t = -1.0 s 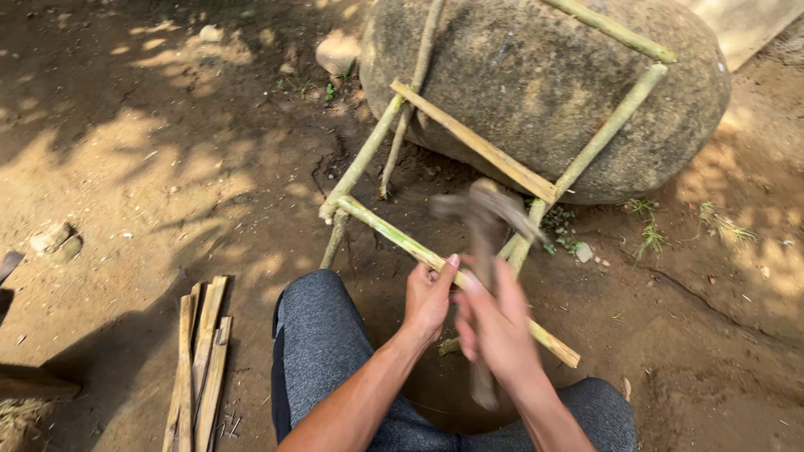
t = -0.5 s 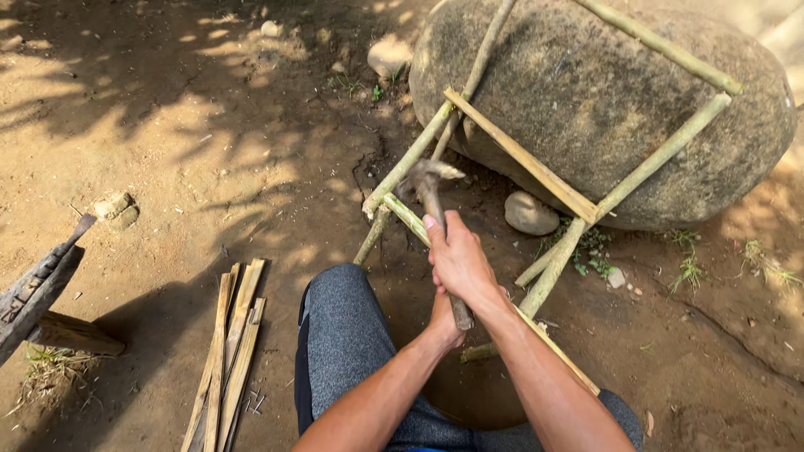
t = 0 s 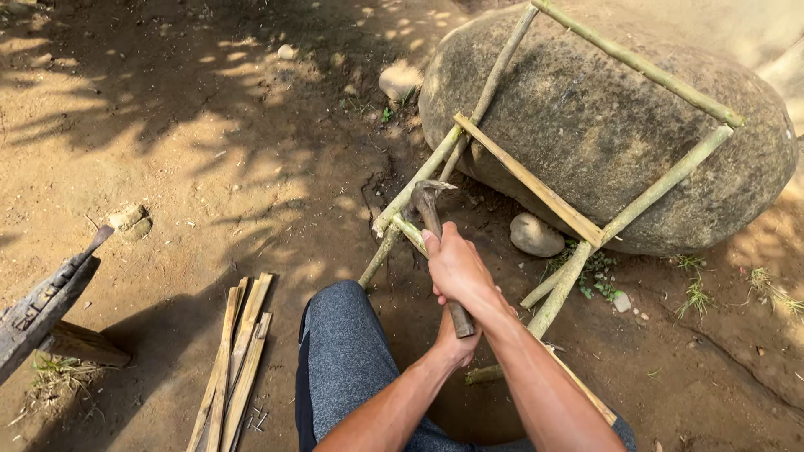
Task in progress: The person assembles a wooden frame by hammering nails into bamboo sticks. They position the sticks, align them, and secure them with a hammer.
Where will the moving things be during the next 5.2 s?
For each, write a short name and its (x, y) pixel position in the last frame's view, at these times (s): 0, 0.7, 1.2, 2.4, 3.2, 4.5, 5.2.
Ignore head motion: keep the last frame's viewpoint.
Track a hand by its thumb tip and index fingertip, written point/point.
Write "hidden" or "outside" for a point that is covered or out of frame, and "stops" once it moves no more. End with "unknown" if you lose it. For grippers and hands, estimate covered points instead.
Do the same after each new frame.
claw hammer with wooden handle: (438, 242) (442, 228) (480, 253) (593, 355) (601, 373) (594, 376) (591, 380)
green-yellow split bamboo strip: (500, 316) (493, 313) (492, 314) (471, 292) (466, 277) (472, 271) (469, 268)
left hand: (484, 308)/(477, 289) (474, 288)/(482, 285) (478, 296)/(481, 296) (493, 301)/(486, 284) (493, 284)/(483, 265) (581, 356)/(564, 339) (571, 355)/(562, 339)
right hand: (423, 231)/(434, 242) (428, 226)/(436, 237) (461, 247)/(463, 250) (561, 364)/(572, 349) (573, 371)/(578, 358) (568, 370)/(570, 357) (567, 371)/(570, 360)

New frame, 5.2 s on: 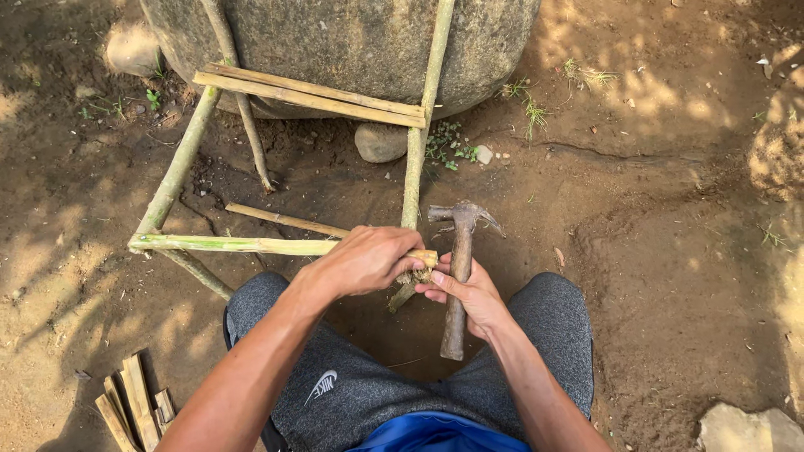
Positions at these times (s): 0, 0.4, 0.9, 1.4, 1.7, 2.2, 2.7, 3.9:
claw hammer with wooden handle: (461, 266) (462, 267) (463, 266) (464, 267) (459, 267) (458, 268) (484, 282) (517, 309)
left hand: (422, 266)/(411, 255) (418, 274)/(410, 261) (418, 273)/(405, 259) (413, 269)/(393, 265) (411, 269)/(389, 259) (402, 276)/(380, 265) (404, 276)/(380, 262) (402, 276)/(387, 265)
right hand: (437, 273)/(440, 259) (438, 272)/(443, 258) (438, 274)/(445, 259) (440, 276)/(447, 260) (435, 274)/(441, 258) (436, 273)/(444, 257) (467, 289)/(464, 285) (476, 314)/(487, 282)

